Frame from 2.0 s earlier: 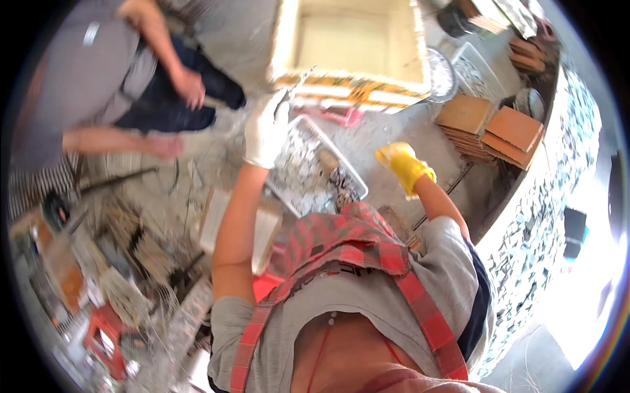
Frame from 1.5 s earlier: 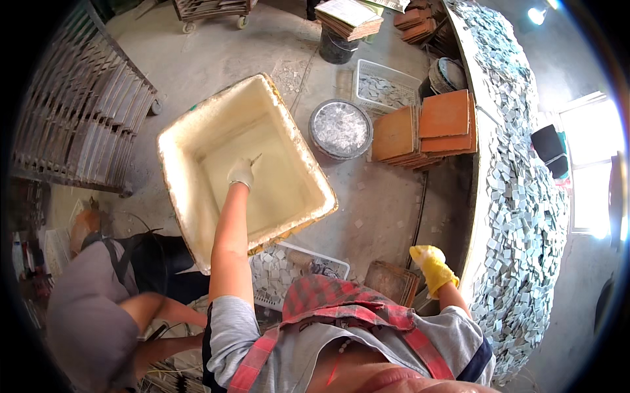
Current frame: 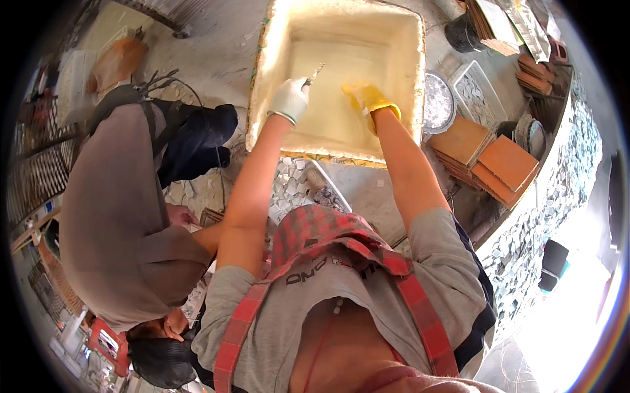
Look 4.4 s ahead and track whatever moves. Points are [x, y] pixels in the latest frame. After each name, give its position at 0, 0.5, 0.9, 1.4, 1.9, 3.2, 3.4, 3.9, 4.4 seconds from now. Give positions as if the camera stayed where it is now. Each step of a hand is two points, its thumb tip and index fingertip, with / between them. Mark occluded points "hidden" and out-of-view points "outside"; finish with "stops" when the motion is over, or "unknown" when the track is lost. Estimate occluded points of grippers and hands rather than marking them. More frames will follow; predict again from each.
small metal blade tool: [313, 77] [305, 140] [304, 184] [286, 247] [272, 263] [236, 273] [236, 273] [243, 281] [248, 279]
white mesh sheet: [333, 106] [348, 84] [385, 74] [409, 229] [278, 256] [231, 244] stops
left hand: [308, 84]/[307, 80] [299, 166]/[296, 149] [291, 206]/[296, 189] [280, 253]/[286, 244] [271, 272]/[272, 262] [238, 280]/[237, 272] [238, 280]/[237, 273] [248, 287]/[243, 281] [254, 288]/[249, 283]
right hand: [349, 93]/[348, 94] [370, 72]/[373, 55] [405, 82]/[420, 61] [466, 240]/[453, 220] [259, 256]/[256, 249] [217, 237]/[220, 234] [215, 244]/[220, 241] [219, 241]/[223, 237] [222, 226]/[227, 224]

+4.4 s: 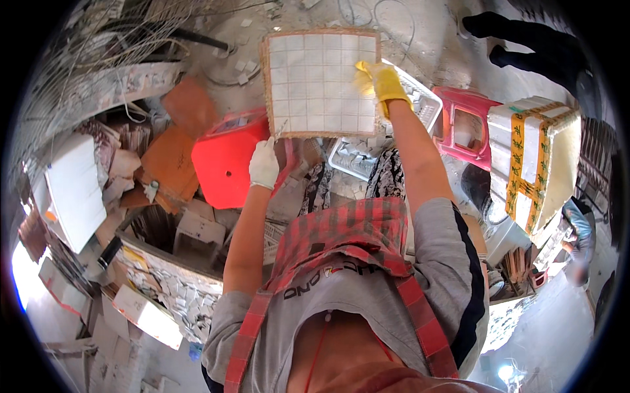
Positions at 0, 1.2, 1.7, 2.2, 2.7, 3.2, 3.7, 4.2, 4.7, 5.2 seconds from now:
small metal blade tool: [278, 134] [280, 138] [271, 159] [268, 178] [285, 182] [340, 137] [554, 165] [524, 153] [521, 148] [525, 146]
left hand: [270, 151]/[271, 138] [273, 158]/[273, 143] [268, 176]/[265, 165] [266, 195]/[262, 185] [279, 200]/[276, 190] [325, 152]/[327, 138] [552, 156]/[553, 157] [525, 145]/[522, 145] [522, 146]/[518, 141] [524, 138]/[520, 135]
right hand: [363, 63]/[361, 68] [274, 76]/[271, 62] [299, 111]/[290, 95] [291, 127]/[280, 116] [277, 87]/[271, 72] [441, 103]/[424, 99] [472, 249]/[464, 241] [454, 262]/[445, 257] [517, 275]/[517, 278] [526, 176]/[520, 178]

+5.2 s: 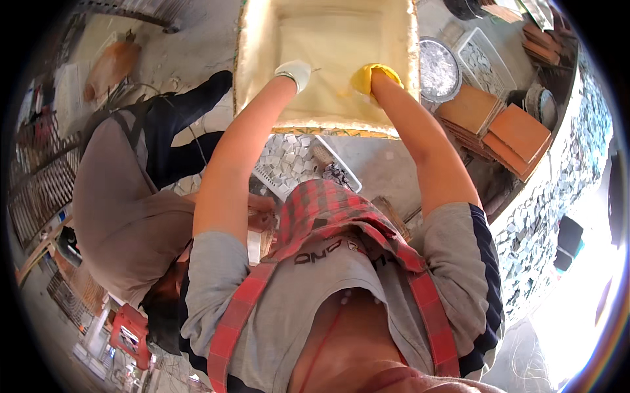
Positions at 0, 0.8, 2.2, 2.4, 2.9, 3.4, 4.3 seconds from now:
small metal blade tool: [315, 70] [279, 172] [256, 271] [250, 266] [253, 263] [255, 265] [263, 266]
white mesh sheet: [333, 88] [334, 55] [243, 248] [235, 245] [237, 238] [237, 238] [242, 229]
left hand: [299, 77]/[299, 77] [279, 190]/[271, 176] [260, 280]/[258, 271] [255, 274]/[254, 267] [256, 271]/[254, 264] [260, 271]/[256, 267] [267, 273]/[264, 268]
right hand: [344, 89]/[355, 85] [349, 36]/[353, 30] [229, 254]/[233, 251] [222, 244]/[227, 244] [225, 233]/[230, 235] [227, 233]/[231, 234] [245, 210]/[242, 204]

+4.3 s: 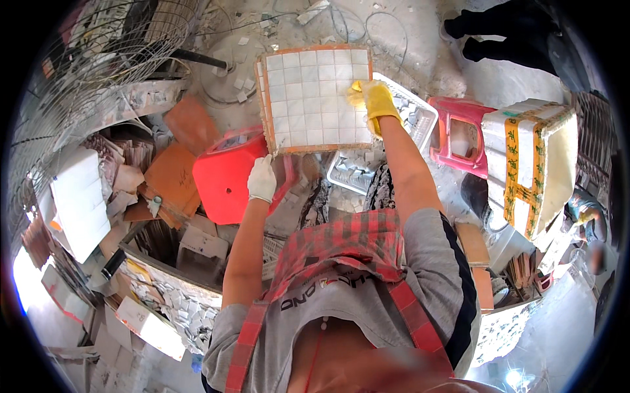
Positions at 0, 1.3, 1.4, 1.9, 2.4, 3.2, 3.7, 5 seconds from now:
small metal blade tool: [275, 153] [274, 157] [275, 157] [272, 189] [274, 206] [283, 186] [555, 160] [519, 150]
left hand: [269, 165]/[270, 156] [268, 169]/[269, 157] [268, 171]/[268, 159] [269, 205]/[267, 197] [272, 222]/[270, 214] [277, 201]/[275, 190] [548, 153]/[553, 151] [519, 145]/[515, 143]
right hand: [356, 97]/[359, 90] [323, 88]/[316, 75] [334, 72]/[330, 56] [287, 149]/[277, 132] [291, 65]/[289, 46] [342, 131]/[327, 135] [484, 202]/[474, 197] [577, 225]/[584, 227]

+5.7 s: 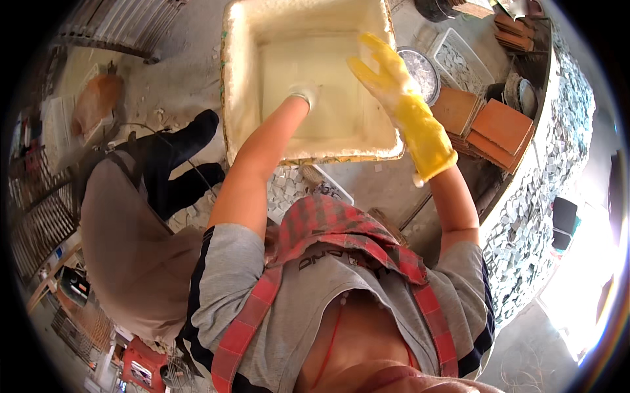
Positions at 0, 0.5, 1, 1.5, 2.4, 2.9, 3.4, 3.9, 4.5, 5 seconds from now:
small metal blade tool: [319, 87] [297, 96] [267, 90] [278, 171] [266, 292] [251, 289] [253, 285] [258, 290] stops
white mesh sheet: hidden [318, 110] [293, 76] [329, 43] [261, 268] [241, 262] [241, 258] stops
left hand: [308, 98]/[309, 95] [289, 102]/[287, 102] [267, 115]/[257, 102] [274, 195]/[271, 180] [269, 299]/[268, 286] [258, 297]/[255, 290] [258, 292]/[256, 286] [264, 295]/[259, 292] [271, 297]/[264, 293] [270, 298]/[265, 293]
right hand: [355, 65]/[368, 39] [340, 121]/[345, 114] [314, 79]/[316, 64] [376, 68]/[369, 51] [240, 269]/[242, 263] [226, 252]/[229, 252] [224, 252]/[227, 252] [225, 252]/[228, 253] [235, 242]/[231, 236] [236, 241]/[232, 235]

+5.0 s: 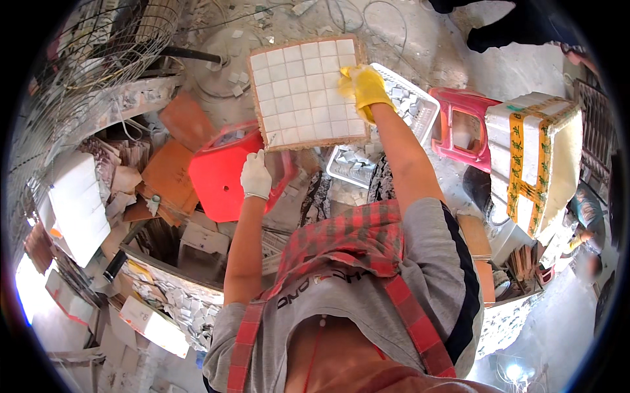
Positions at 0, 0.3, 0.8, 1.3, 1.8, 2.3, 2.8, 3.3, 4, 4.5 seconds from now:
small metal blade tool: [268, 146] [264, 149] [274, 141] [270, 149] [273, 177] [277, 199] [276, 192] [293, 179] [398, 161] [553, 162]
left hand: [261, 164]/[261, 151] [259, 164]/[258, 153] [271, 155]/[269, 143] [266, 164]/[264, 152] [270, 192]/[268, 182] [273, 213]/[271, 204] [273, 207]/[271, 197] [289, 195]/[287, 184] [388, 166]/[393, 155] [553, 152]/[551, 153]
right hand: [344, 80]/[344, 72] [325, 87]/[323, 85] [349, 81]/[346, 70] [342, 51]/[352, 44] [262, 83]/[255, 70] [274, 129]/[263, 113] [306, 129]/[297, 115] [290, 113]/[286, 96] [479, 150]/[463, 142] [476, 275]/[471, 261]

